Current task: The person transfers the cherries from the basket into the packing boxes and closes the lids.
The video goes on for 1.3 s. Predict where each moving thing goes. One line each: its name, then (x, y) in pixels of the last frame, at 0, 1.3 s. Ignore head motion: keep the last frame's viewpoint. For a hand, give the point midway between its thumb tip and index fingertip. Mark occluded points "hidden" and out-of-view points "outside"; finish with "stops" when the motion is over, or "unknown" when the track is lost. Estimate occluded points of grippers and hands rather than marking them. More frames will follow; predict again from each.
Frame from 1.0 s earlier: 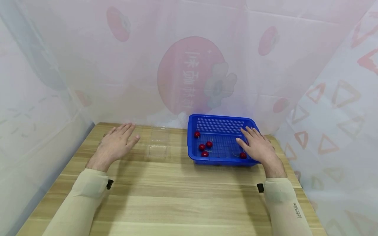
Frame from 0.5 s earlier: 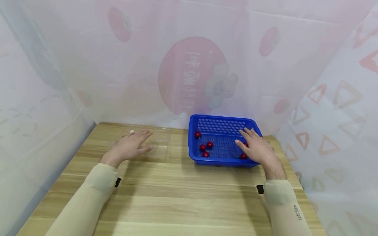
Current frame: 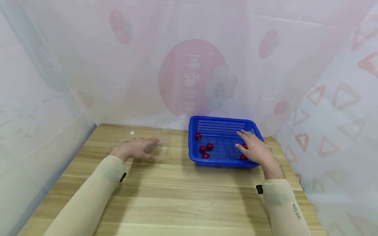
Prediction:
right hand: (231, 139) (236, 158)

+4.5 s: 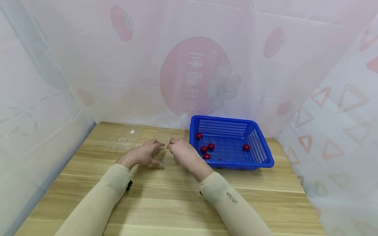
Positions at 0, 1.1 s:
right hand: (167, 150) (177, 146)

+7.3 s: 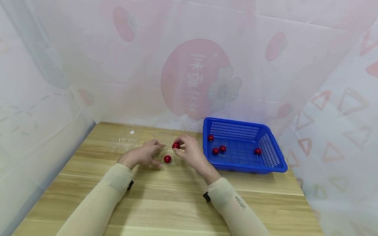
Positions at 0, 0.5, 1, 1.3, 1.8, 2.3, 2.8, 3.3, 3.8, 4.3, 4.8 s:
red cherry: (176, 146) (172, 151) (171, 155) stops
right hand: (170, 147) (166, 152) (164, 155) (164, 154) (165, 150) (177, 140) (192, 137) (205, 140) (210, 145) (209, 149) (207, 153)

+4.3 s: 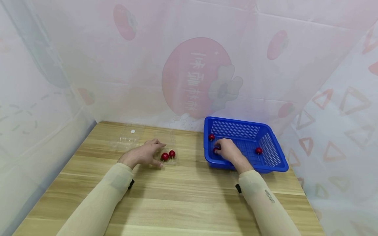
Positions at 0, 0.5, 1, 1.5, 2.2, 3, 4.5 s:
red cherry: (216, 150) (216, 150) (214, 144) (213, 136) (207, 133) (194, 135) (169, 140)
right hand: (209, 148) (208, 152) (206, 146) (204, 138) (199, 133) (186, 136) (165, 139)

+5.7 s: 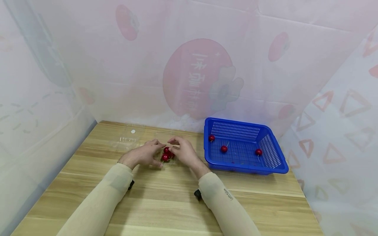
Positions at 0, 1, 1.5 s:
right hand: (164, 145) (188, 136) (201, 138)

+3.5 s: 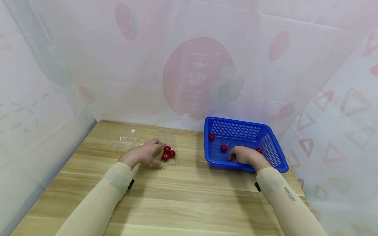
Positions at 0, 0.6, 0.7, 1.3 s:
red cherry: hidden (230, 158) (229, 157) (223, 151)
right hand: (227, 161) (224, 161) (223, 160) (217, 151)

